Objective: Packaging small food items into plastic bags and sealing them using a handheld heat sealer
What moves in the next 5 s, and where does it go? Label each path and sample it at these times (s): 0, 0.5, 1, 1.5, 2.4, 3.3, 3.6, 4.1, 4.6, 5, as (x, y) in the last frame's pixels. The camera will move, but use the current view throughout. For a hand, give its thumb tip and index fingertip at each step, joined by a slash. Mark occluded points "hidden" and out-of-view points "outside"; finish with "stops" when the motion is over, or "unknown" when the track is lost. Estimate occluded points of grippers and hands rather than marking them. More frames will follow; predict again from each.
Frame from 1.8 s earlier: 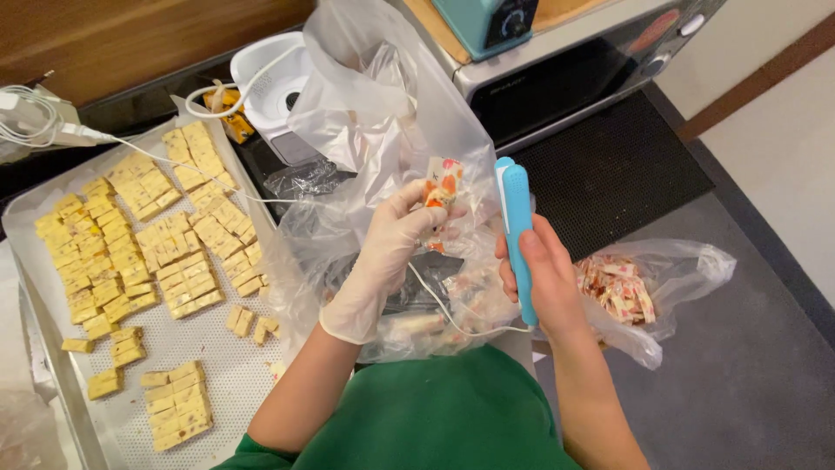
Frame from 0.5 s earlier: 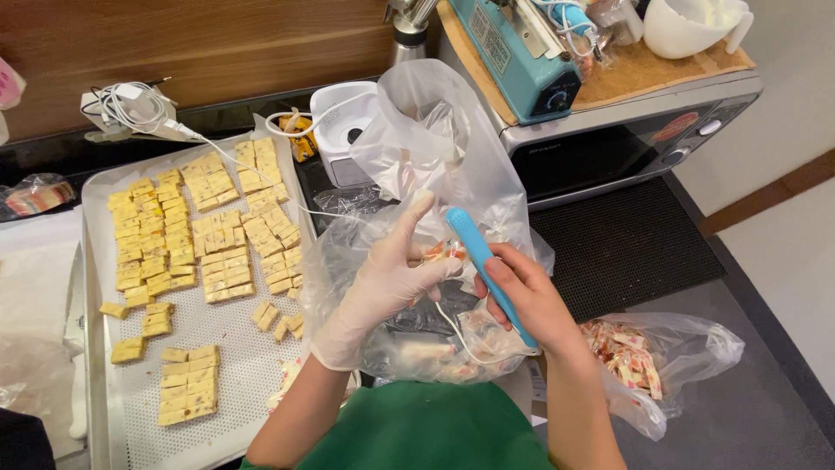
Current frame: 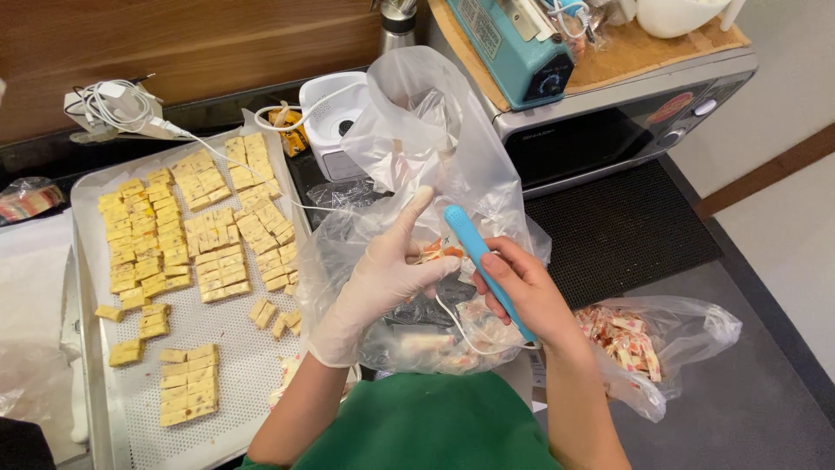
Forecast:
blue handheld heat sealer: (487, 269) (498, 272) (709, 379) (709, 364) (551, 287) (539, 269) (544, 271) (534, 271) (551, 255) (556, 257)
small patterned snack packet: (438, 251) (452, 250) (711, 362) hidden hidden hidden hidden hidden hidden hidden
small patterned snack packet: hidden hidden hidden hidden (467, 255) (469, 262) (477, 255) (476, 256) (477, 258) (486, 253)
left hand: (455, 267)/(426, 189) (465, 261)/(440, 201) (424, 288)/(416, 281) (408, 290)/(426, 268) (468, 272)/(472, 258) (486, 282)/(481, 246) (490, 272)/(485, 242) (494, 269)/(489, 233) (493, 264)/(490, 247) (492, 266)/(483, 240)
right hand: (487, 255)/(468, 254) (504, 255)/(489, 254) (746, 383)/(708, 367) (741, 369)/(694, 351) (565, 281)/(533, 269) (526, 271)/(516, 241) (528, 274)/(520, 243) (506, 282)/(515, 250) (512, 268)/(538, 244) (512, 267)/(542, 244)

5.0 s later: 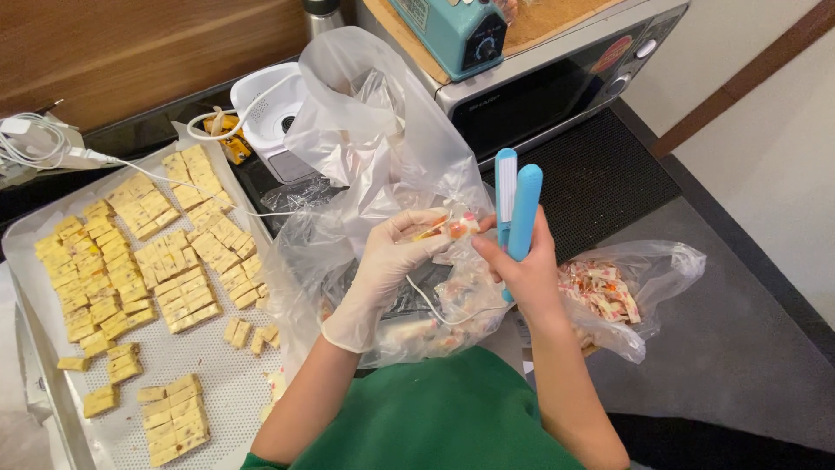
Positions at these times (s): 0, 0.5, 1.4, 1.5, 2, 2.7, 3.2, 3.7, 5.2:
blue handheld heat sealer: (517, 222) (502, 220) (477, 254) (476, 256) (478, 257) (514, 261) (609, 297) (591, 288) (386, 206)
small patterned snack packet: (447, 230) (450, 237) (435, 268) (434, 268) (439, 270) (489, 253) (613, 267) hidden hidden
left hand: (456, 242)/(443, 216) (467, 258)/(461, 241) (452, 277)/(445, 277) (452, 280)/(447, 279) (463, 279)/(457, 278) (505, 261)/(498, 266) unknown
right hand: (475, 240)/(502, 211) (467, 243)/(486, 219) (480, 257)/(460, 245) (480, 256)/(458, 249) (483, 256)/(461, 249) (519, 270)/(512, 261) (620, 294)/(619, 291) (610, 275)/(594, 281) (380, 218)/(389, 195)

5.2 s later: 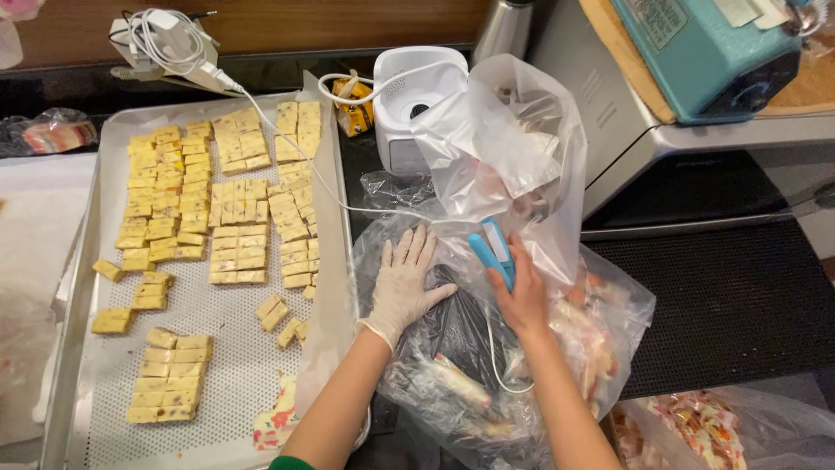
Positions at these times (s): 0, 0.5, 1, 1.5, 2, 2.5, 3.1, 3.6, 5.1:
blue handheld heat sealer: (498, 258) (495, 258) (548, 205) (657, 70) (658, 146) (588, 304) (583, 314) (622, 330) (598, 354)
small patterned snack packet: hidden hidden hidden hidden hidden hidden (449, 346) (543, 280) (540, 311)
large translucent plastic bag: (509, 163) (509, 163) (532, 156) (586, 154) (534, 181) (578, 188) stops
left hand: (454, 292)/(432, 235) (451, 292)/(432, 236) (439, 241)/(446, 230) (490, 288)/(477, 288) (446, 276)/(453, 258) (437, 319)/(433, 309) (444, 346)/(446, 325) (553, 317)/(535, 262) (573, 340)/(557, 317)
right hand: (488, 270)/(506, 247) (486, 272)/(505, 249) (538, 217)/(564, 196) (660, 93)/(661, 70) (647, 185)/(662, 143) (593, 328)/(588, 306) (589, 336)/(581, 316) (645, 329)/(594, 302) (605, 337)/(577, 333)

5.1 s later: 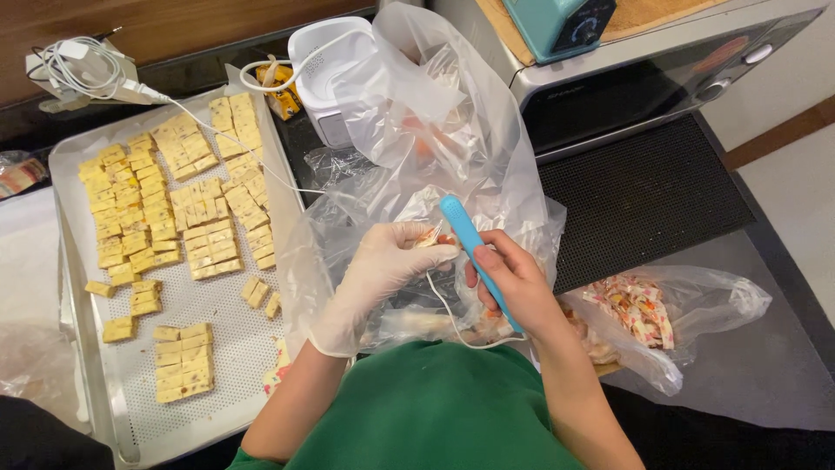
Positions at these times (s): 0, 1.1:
blue handheld heat sealer: (479, 261) (543, 256)
small patterned snack packet: (436, 240) (504, 223)
left hand: (459, 255)/(451, 242) (408, 249)/(410, 237)
right hand: (480, 248)/(465, 250) (553, 239)/(539, 239)

